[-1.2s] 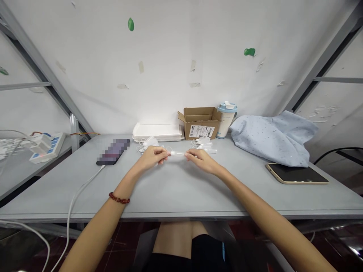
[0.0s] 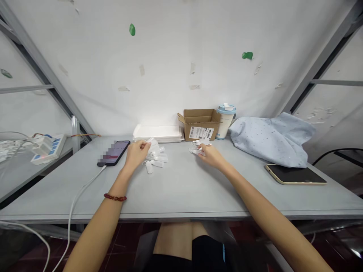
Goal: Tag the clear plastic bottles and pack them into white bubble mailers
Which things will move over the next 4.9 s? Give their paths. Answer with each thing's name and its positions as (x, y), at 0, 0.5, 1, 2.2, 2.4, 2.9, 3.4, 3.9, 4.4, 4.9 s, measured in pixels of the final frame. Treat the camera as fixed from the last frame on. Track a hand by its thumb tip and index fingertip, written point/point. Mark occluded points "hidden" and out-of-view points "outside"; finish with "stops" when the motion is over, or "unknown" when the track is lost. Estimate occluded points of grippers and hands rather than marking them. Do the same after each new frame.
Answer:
small clear plastic bottle with white cap: (199, 153) (189, 152) (186, 152) (186, 152) (186, 152) (185, 153) (183, 156) (182, 157) (177, 153) (157, 153)
left hand: (151, 143)/(150, 148) (173, 157)/(173, 157) (176, 155)/(175, 159) (176, 155)/(176, 158) (176, 154)/(176, 158) (176, 155)/(176, 159) (178, 159)/(177, 163) (177, 159)/(177, 163) (167, 152)/(167, 156) (151, 153)/(147, 157)
right hand: (201, 154)/(198, 149) (191, 148)/(190, 151) (189, 149)/(187, 152) (189, 148)/(187, 152) (189, 148)/(187, 152) (189, 149)/(187, 153) (187, 152)/(185, 156) (186, 154)/(184, 157) (185, 153)/(184, 154) (204, 151)/(200, 148)

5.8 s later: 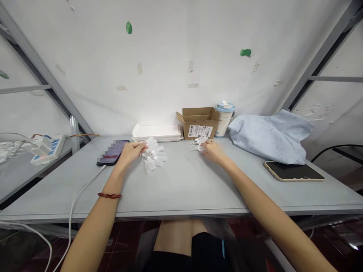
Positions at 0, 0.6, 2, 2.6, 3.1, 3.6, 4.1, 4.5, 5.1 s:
small clear plastic bottle with white cap: (202, 149) (192, 153) (182, 160) (180, 160) (180, 159) (153, 148) (155, 155) (155, 156) hidden
left hand: (148, 143)/(148, 149) (165, 150)/(166, 150) (175, 155)/(171, 162) (177, 155)/(173, 162) (177, 156)/(173, 162) (149, 144)/(147, 149) (149, 153)/(146, 156) (143, 145)/(143, 151) (167, 149)/(167, 150)
right hand: (203, 152)/(200, 147) (190, 154)/(189, 155) (179, 160)/(179, 161) (178, 160)/(178, 162) (178, 159)/(178, 161) (206, 145)/(198, 140) (205, 146)/(198, 140) (204, 144)/(199, 140) (188, 147)/(185, 145)

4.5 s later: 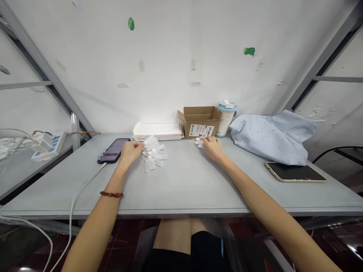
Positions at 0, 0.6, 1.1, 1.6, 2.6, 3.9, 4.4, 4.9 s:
small clear plastic bottle with white cap: hidden (184, 146) (183, 147) (182, 149) (181, 150) (180, 153) stops
left hand: (144, 144)/(143, 150) (167, 148)/(168, 149) (170, 151)/(167, 157) (169, 149)/(169, 156) (169, 149)/(169, 155) (174, 152)/(171, 159) (171, 149)/(170, 158) (173, 152)/(171, 157)
right hand: (204, 144)/(200, 140) (189, 146)/(186, 144) (188, 147)/(185, 145) (187, 149)/(183, 147) (185, 149)/(182, 149) (185, 154)/(180, 152) stops

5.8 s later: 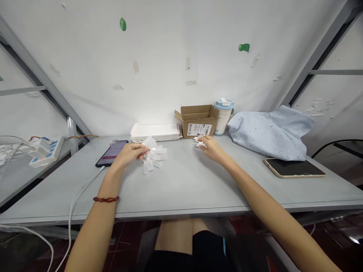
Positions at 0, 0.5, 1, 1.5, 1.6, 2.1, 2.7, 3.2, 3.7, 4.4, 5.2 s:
small clear plastic bottle with white cap: hidden hidden (200, 146) (183, 150) (181, 152) (180, 153) (180, 153) (180, 154) (179, 154) (177, 157) (162, 140)
left hand: (150, 148)/(148, 154) (143, 149)/(141, 154) (143, 141)/(144, 146) (165, 149)/(166, 152) (167, 150)/(167, 153) (169, 153)/(168, 156) (169, 155)/(169, 155) (169, 154)/(169, 155) (170, 155)/(169, 156) (173, 157)/(171, 159) (153, 144)/(152, 142)
right hand: (200, 146)/(196, 142) (205, 148)/(201, 144) (201, 148)/(198, 146) (185, 152)/(183, 152) (183, 153)/(181, 154) (183, 152)/(180, 154) (183, 152)/(179, 155) (182, 152)/(179, 156) (182, 152)/(181, 159) (180, 155)/(178, 161) (190, 145)/(188, 146)

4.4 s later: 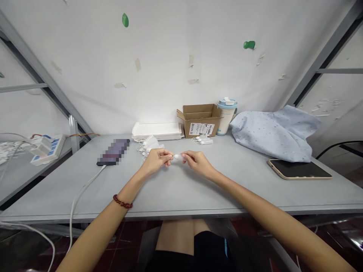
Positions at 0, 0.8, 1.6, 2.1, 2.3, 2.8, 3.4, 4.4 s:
small clear plastic bottle with white cap: (179, 156) (164, 139) hidden hidden hidden hidden hidden hidden
small clear plastic bottle with white cap: hidden hidden (207, 143) (202, 145) (196, 147) (185, 155) (183, 155) (180, 158)
left hand: (175, 156)/(173, 158) (155, 144)/(154, 141) (144, 142)/(145, 142) (165, 148)/(166, 148) (172, 152)/(173, 152) (173, 150)/(173, 154) (175, 152)/(174, 158) (176, 157)/(175, 162)
right hand: (183, 155)/(180, 161) (193, 144)/(191, 146) (207, 147)/(205, 140) (203, 147)/(200, 145) (196, 146)/(194, 149) (184, 156)/(180, 156) (183, 156)/(179, 156) (183, 158)/(178, 158)

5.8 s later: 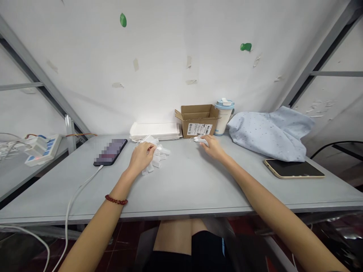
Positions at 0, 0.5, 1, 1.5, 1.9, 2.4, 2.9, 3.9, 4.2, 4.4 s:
small clear plastic bottle with white cap: hidden (201, 141) (201, 146) (189, 147) (183, 152) (181, 154) (181, 155) stops
left hand: (155, 147)/(157, 150) (156, 147)/(158, 150) (157, 147)/(158, 150) (169, 150)/(170, 148) (172, 152)/(173, 154) (173, 152)/(174, 157) (173, 151)/(174, 157) (175, 155)/(174, 162) stops
right hand: (201, 143)/(199, 139) (202, 145)/(199, 138) (202, 146)/(201, 143) (189, 148)/(188, 150) (184, 152)/(182, 155) (182, 154)/(180, 157) stops

